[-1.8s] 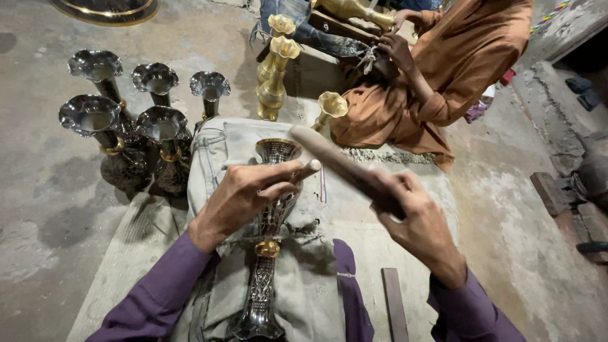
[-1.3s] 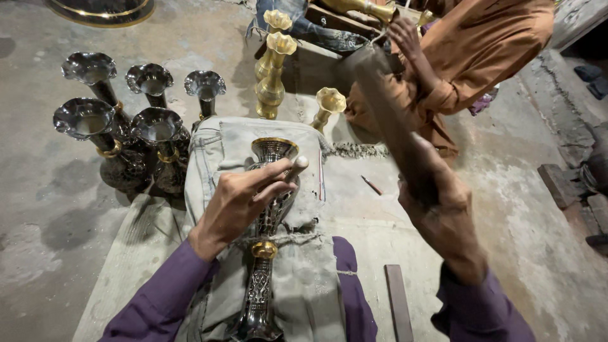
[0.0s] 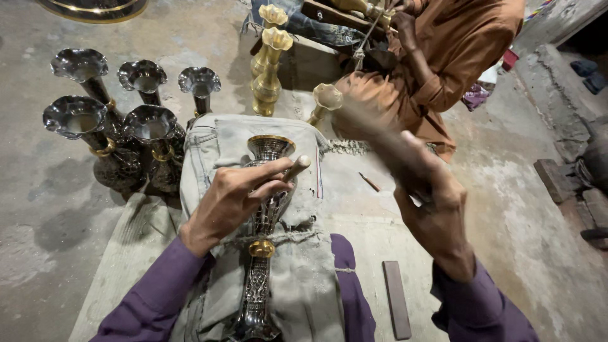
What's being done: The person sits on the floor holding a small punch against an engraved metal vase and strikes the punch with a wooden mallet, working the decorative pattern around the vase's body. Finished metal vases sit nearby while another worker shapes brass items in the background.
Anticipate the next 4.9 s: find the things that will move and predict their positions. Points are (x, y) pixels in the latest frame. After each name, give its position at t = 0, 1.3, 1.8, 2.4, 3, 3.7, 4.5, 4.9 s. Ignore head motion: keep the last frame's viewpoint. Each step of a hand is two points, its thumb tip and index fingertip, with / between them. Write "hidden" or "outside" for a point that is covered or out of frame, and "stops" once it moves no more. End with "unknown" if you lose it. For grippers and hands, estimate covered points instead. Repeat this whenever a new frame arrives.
flat wooden mallet: (391, 152) (370, 177) (372, 181) (374, 175) (417, 154) (352, 201) (374, 177) (413, 166)
small wooden-handled punch: (294, 169) (299, 169) (299, 169) (310, 167) (307, 168) stops
left hand: (283, 186)/(291, 158) (287, 183)/(297, 158) (287, 184)/(299, 156) (297, 186)/(317, 157) (294, 183)/(309, 156) stops
right hand: (398, 178)/(408, 137) (399, 202)/(406, 171) (397, 215)/(396, 176) (381, 209)/(385, 175) (391, 206)/(394, 177) (375, 231)/(364, 190) (403, 203)/(407, 166) (401, 208)/(414, 172)

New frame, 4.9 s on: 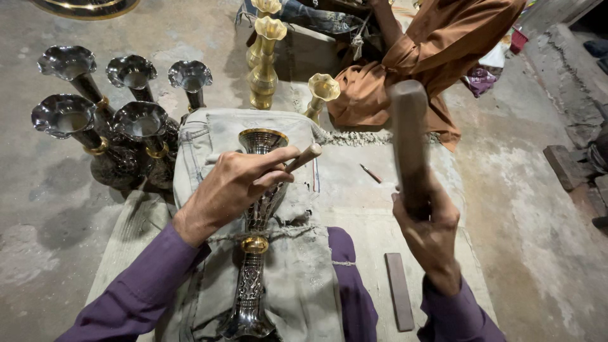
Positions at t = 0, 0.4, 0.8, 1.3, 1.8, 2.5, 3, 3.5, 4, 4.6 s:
flat wooden mallet: (411, 157) (416, 166) (372, 173) (376, 175) (378, 173) (374, 175) (401, 165) (411, 155) (367, 182) (403, 148)
small wooden-handled punch: (298, 161) (301, 162) (302, 163) (305, 162) (308, 161) (309, 158) (314, 158) (311, 155) (306, 156) (305, 153)
left hand: (288, 178)/(300, 149) (289, 178)/(301, 149) (292, 180)/(304, 153) (293, 181)/(307, 155) (296, 182)/(312, 153) (296, 176)/(316, 146) (300, 176)/(323, 151) (295, 176)/(310, 148) (299, 173)/(314, 140) (295, 174)/(304, 141)
right hand: (400, 200)/(412, 163) (401, 201)/(415, 168) (399, 203)/(409, 171) (396, 205)/(408, 174) (397, 206)/(408, 177) (388, 216)/(395, 178) (383, 204)/(397, 175) (394, 194)/(410, 167) (388, 217)/(386, 177) (395, 194)/(410, 153)

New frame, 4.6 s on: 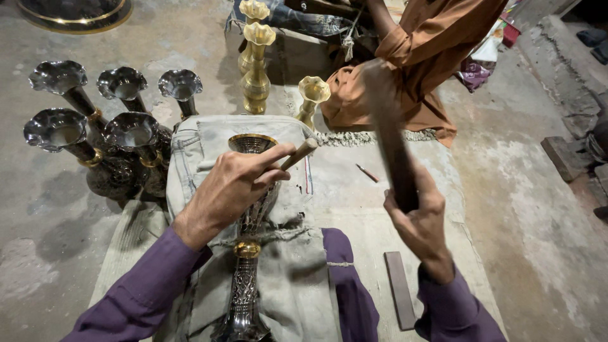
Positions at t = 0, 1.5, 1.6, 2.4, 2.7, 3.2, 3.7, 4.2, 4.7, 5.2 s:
flat wooden mallet: (394, 147) (369, 170) (388, 164) (402, 160) (370, 169) (373, 169) (346, 198) (396, 155) (366, 175) (399, 142)
left hand: (287, 177)/(294, 144) (289, 180)/(301, 149) (289, 179)/(302, 148) (291, 181)/(306, 152) (294, 179)/(306, 149) (293, 178)/(306, 149) (289, 176)/(307, 146) (292, 175)/(304, 148) (291, 172)/(304, 144) (290, 173)/(293, 145)
right hand: (389, 193)/(401, 152) (393, 202)/(399, 165) (392, 200)/(403, 165) (384, 201)/(393, 166) (388, 203)/(393, 171) (390, 208)/(399, 169) (360, 223)/(351, 183) (391, 192)/(403, 162) (380, 209)/(382, 169) (396, 189)/(406, 148)

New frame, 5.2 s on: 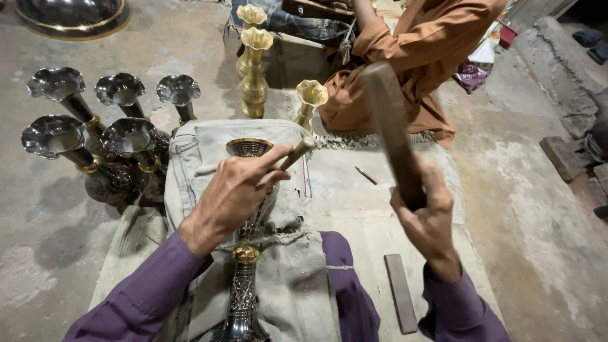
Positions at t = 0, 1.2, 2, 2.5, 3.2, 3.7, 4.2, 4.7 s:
flat wooden mallet: (397, 144) (411, 152) (373, 171) (372, 170) (379, 164) (381, 173) (387, 198) (338, 195)
small wooden-handled punch: (295, 155) (297, 156) (299, 157) (300, 156) (296, 151) (300, 163) (251, 171) (264, 178)
left hand: (289, 176)/(291, 149) (289, 180)/(295, 151) (291, 178)/(298, 149) (292, 179)/(303, 146) (289, 172)/(296, 141) (288, 176)/(306, 153) (256, 197)/(250, 154) (261, 203)/(263, 162)
right hand: (396, 192)/(405, 151) (400, 194)/(407, 156) (391, 201)/(396, 165) (391, 200)/(397, 164) (397, 196)/(400, 157) (405, 206)/(400, 161) (330, 248)/(336, 226) (360, 226)/(355, 186)

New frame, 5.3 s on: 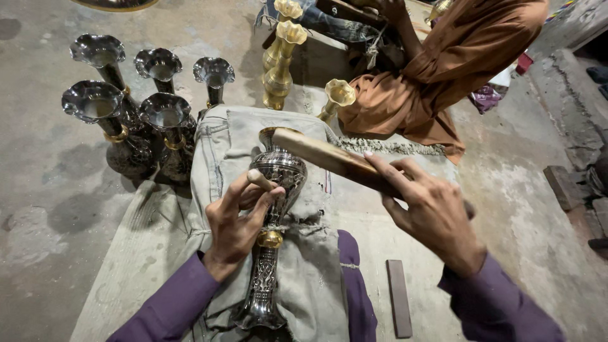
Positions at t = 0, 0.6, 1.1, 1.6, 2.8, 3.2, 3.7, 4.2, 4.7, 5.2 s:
flat wooden mallet: (366, 173) (399, 169) (401, 166) (392, 164) (385, 159) (396, 163) (400, 160) (399, 164) (371, 116) (341, 124)
right hand: (387, 193)/(373, 157) (402, 173)/(366, 143) (405, 167)/(373, 141) (402, 169)/(372, 139) (404, 166)/(376, 133) (406, 169)/(378, 140) (412, 167)/(390, 138) (414, 175)/(383, 144) (401, 149)/(384, 99) (380, 147)/(349, 97)

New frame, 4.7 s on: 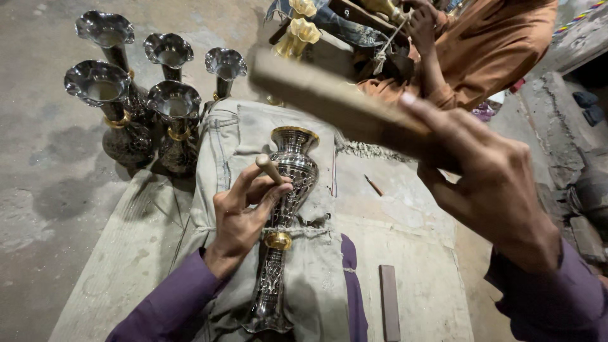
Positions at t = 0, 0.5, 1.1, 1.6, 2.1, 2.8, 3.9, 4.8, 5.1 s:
flat wooden mallet: (389, 123) (362, 130) (378, 168) (392, 214) (346, 209) (372, 239) (410, 215) (374, 217) (401, 220)
small wooden-handled punch: (271, 170) (272, 171) (228, 173) (314, 186) (321, 205) (324, 212) (323, 191) stops
left hand: (283, 190)/(272, 162) (283, 188)/(274, 161) (248, 177)/(240, 163) (300, 200)/(329, 178) (306, 206)/(333, 195) (302, 208)/(332, 203) (305, 205)/(329, 180) (306, 204)/(334, 183) (303, 203)/(333, 184)
right hand: (416, 159)/(406, 109) (397, 156)/(376, 104) (389, 192)/(393, 149) (329, 254)/(341, 245) (331, 241)/(343, 236) (348, 240)/(354, 234) (364, 229)/(376, 222) (360, 235)/(368, 229) (357, 240)/(366, 233)

